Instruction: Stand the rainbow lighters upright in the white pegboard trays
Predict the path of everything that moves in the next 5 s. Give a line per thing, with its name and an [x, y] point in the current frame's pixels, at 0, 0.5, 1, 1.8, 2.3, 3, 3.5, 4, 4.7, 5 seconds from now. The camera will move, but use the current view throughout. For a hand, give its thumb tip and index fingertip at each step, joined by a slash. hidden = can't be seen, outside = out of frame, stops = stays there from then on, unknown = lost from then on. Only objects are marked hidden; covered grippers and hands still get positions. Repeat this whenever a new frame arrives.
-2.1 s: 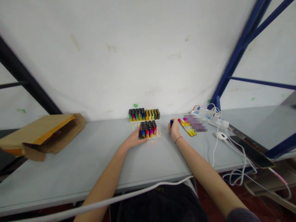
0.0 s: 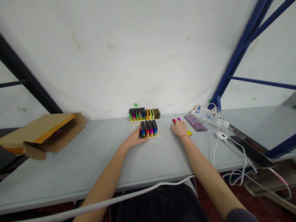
yellow gradient lighter: [190, 133] [186, 132] [181, 131] [181, 124] [176, 120] [172, 124] hidden hidden [159, 124] [157, 124]
yellow gradient lighter: [188, 134] [179, 133] [182, 135] [181, 131] stops
magenta and yellow lighter: [179, 120] [170, 121] stops
red and yellow lighter: [174, 121] [166, 124] stops
yellow lighter: [177, 121] [169, 123] stops
right hand: [173, 125]/[175, 122] [175, 124]/[176, 124] [177, 133]/[179, 132] [178, 123]/[178, 123] [178, 113]/[176, 121] [173, 114]/[172, 122] unknown

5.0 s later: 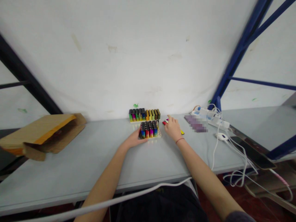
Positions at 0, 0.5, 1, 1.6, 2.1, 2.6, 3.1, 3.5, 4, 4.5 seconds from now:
yellow gradient lighter: [182, 133] [178, 125] [169, 118] [171, 124] [170, 125] [170, 125] [166, 121] [161, 125] [159, 126] [159, 127]
right hand: [167, 124]/[167, 118] [179, 126]/[179, 125] [166, 116]/[165, 122] [171, 118]/[170, 125] [171, 120]/[170, 126] [171, 120]/[170, 126] [164, 119]/[165, 123] [160, 124]/[161, 125] [160, 127]/[156, 123] [166, 126]/[158, 116]

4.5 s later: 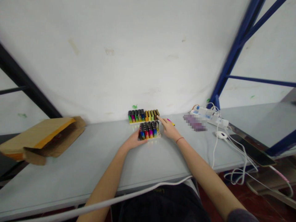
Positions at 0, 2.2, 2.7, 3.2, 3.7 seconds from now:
magenta and yellow lighter: [171, 122] hidden hidden hidden [159, 126]

